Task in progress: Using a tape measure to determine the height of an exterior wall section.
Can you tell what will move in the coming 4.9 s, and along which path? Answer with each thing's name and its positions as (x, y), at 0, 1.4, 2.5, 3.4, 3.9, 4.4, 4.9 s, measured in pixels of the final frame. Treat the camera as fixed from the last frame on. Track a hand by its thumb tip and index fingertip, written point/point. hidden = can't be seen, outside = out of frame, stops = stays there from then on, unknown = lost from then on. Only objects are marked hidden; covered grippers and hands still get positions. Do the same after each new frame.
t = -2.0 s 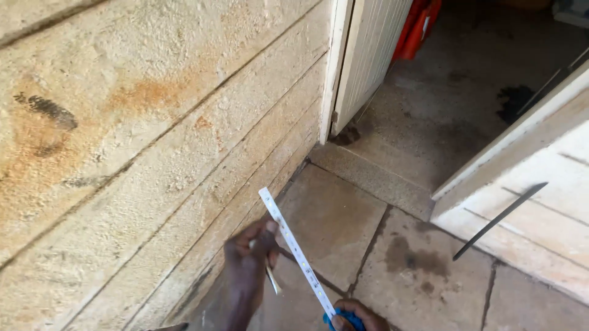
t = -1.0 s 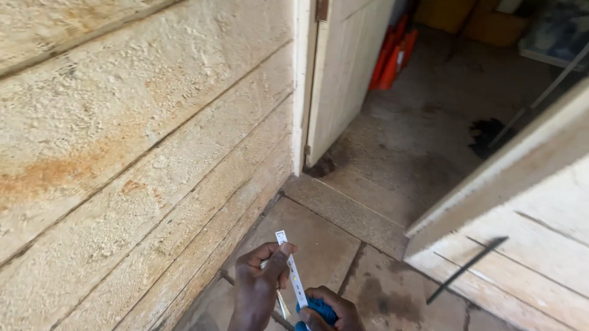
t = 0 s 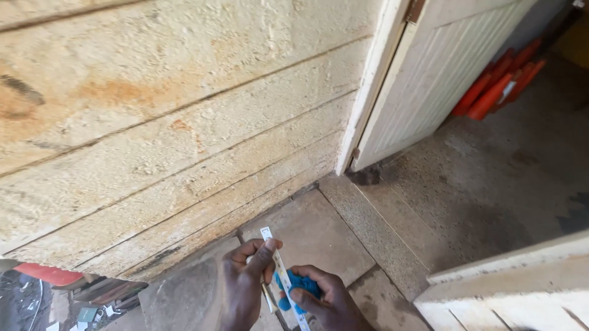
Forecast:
long white LED strip: (286, 281) (260, 288) (245, 308) (193, 305) (220, 324) outside outside
crumpled blue cloth: (296, 289) (302, 243) (272, 314) (258, 296) (284, 324) outside outside
small thin metal tool: (267, 294) (229, 291) (220, 326) outside outside outside outside
left hand: (276, 239)/(286, 248) (229, 234)/(252, 227) (209, 275)/(224, 279) (181, 319)/(202, 326) outside outside outside
right hand: (291, 287)/(283, 273) (291, 245)/(292, 229) (262, 318)/(260, 308) (245, 292)/(245, 288) (271, 322)/(271, 321) outside outside

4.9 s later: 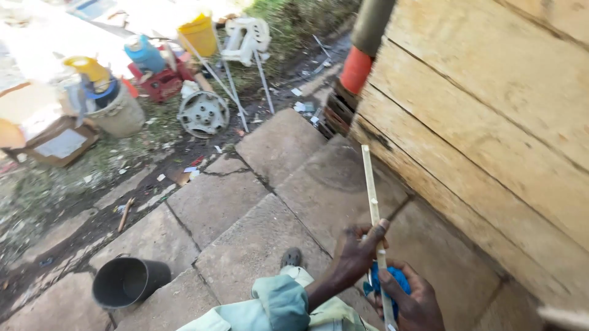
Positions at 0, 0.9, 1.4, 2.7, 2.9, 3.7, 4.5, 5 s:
long white LED strip: (378, 237) (309, 183) (307, 197) (319, 187) (322, 183) (340, 194) (338, 195) (335, 193)
crumpled blue cloth: (388, 286) (331, 226) (341, 240) (323, 222) (328, 220) (349, 224) (352, 223) (355, 227)
left hand: (384, 221)/(385, 250) (309, 172)/(318, 190) (310, 178)/(318, 193) (322, 167)/(337, 178) (326, 166)/(343, 177) (346, 178)/(356, 185) (347, 176)/(358, 187) (343, 180)/(354, 186)
right hand: (383, 272)/(381, 266) (323, 208)/(323, 215) (338, 220)/(339, 226) (314, 228)/(315, 217) (308, 229)/(310, 221) (341, 209)/(339, 207) (339, 210)/(340, 211) (346, 205)/(345, 214)

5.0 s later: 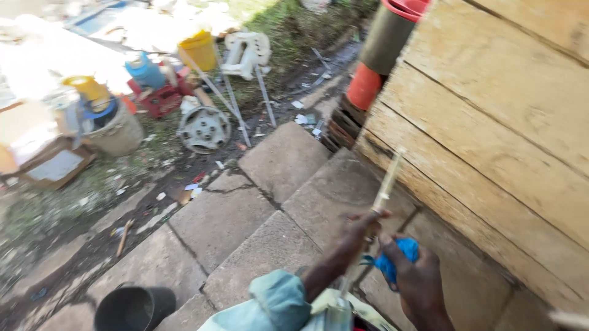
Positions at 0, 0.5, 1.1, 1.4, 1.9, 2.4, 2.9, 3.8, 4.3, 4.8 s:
long white LED strip: (371, 223) (369, 232) (354, 240) (360, 241) (365, 230) (363, 234) (354, 226) (342, 216) (359, 236) (365, 230)
crumpled blue cloth: (396, 259) (384, 245) (411, 243) (382, 274) (381, 281) (384, 283) (378, 294) (404, 277) (372, 254) (390, 272)
left hand: (380, 211)/(389, 215) (377, 209)/(395, 210) (366, 210)/(383, 217) (362, 212)/(370, 213) (359, 202)/(373, 212) (364, 207)/(376, 216) (347, 199)/(363, 210) (341, 183)/(356, 193) (367, 198)/(377, 198) (375, 195)/(384, 195)
right hand: (385, 237)/(383, 245) (377, 242)/(388, 225) (405, 238)/(409, 228) (370, 259)/(386, 280) (364, 263)/(371, 285) (371, 270)/(379, 280) (363, 277)/(353, 282) (409, 253)/(391, 256) (362, 251)/(366, 238) (372, 249)/(376, 239)

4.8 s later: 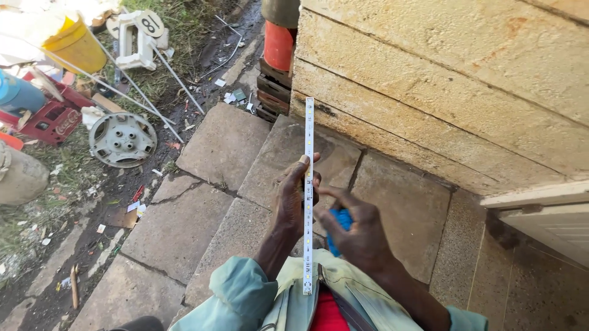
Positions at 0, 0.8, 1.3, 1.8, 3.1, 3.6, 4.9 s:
crumpled blue cloth: (339, 229) (330, 249) (331, 257) (324, 257) (326, 243) (333, 184) (302, 235)
left hand: (307, 159)/(317, 155) (308, 164)/(323, 166) (307, 162)/(322, 165) (295, 159)/(316, 163) (289, 158)/(308, 161) (299, 162)/(312, 161) (292, 160)/(308, 162)
right hand: (317, 214)/(318, 203) (310, 227)/(311, 238) (308, 238)/(309, 247) (302, 238)/(299, 246) (304, 228)/(305, 231) (341, 168)/(334, 176) (294, 239)/(292, 226)

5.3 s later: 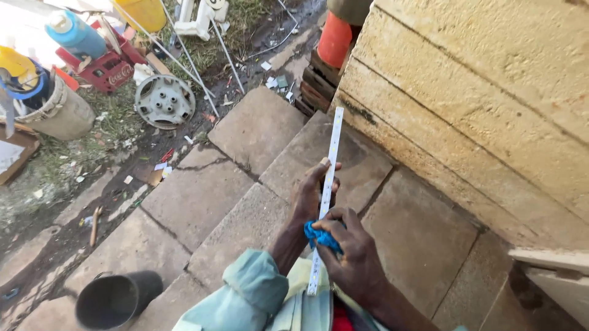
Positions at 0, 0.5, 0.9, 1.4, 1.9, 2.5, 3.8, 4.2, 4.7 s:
long white LED strip: (325, 200) (325, 201) (336, 203) (329, 202) (331, 211) stops
crumpled blue cloth: (322, 237) (315, 245) (366, 191) (346, 194) (357, 198) (369, 196) (370, 207) (369, 207) (366, 211)
left hand: (324, 163)/(341, 169) (324, 162)/(342, 167) (335, 167)/(346, 174) (334, 174)/(342, 172) (337, 168)/(344, 175) (335, 175)/(346, 172) (331, 171)/(353, 176) stops
right hand: (313, 242)/(313, 229) (311, 251)/(308, 232) (351, 191)/(357, 175) (340, 193)/(342, 179) (348, 194)/(354, 179) (357, 186)/(362, 188) (362, 185)/(359, 189) (359, 184)/(356, 187) (358, 189)/(355, 192)

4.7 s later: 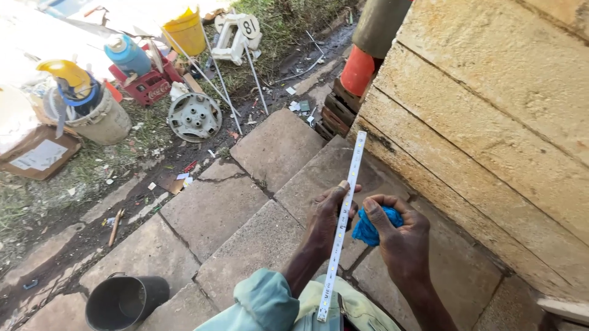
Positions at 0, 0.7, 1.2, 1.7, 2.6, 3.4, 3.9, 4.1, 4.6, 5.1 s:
long white LED strip: (341, 226) (345, 231) (347, 228) (347, 231) (344, 231) (347, 231) (345, 233) (344, 237) (348, 244) (347, 237)
crumpled blue cloth: (375, 225) (379, 230) (378, 228) (378, 231) (382, 237) (382, 242) (382, 246) (382, 251) (388, 257) (387, 252)
left hand: (346, 182)/(364, 188) (350, 186)/(369, 193) (349, 183)/(369, 190) (349, 186)/(368, 193) (351, 183)/(364, 192) (365, 188)/(363, 194) (362, 192)/(361, 198) stops
right hand: (368, 203)/(366, 205) (370, 208)/(367, 209) (368, 205)/(364, 207) (368, 210)/(364, 211) (378, 207)/(369, 222) (365, 210)/(364, 220) (368, 215)/(368, 224) stops

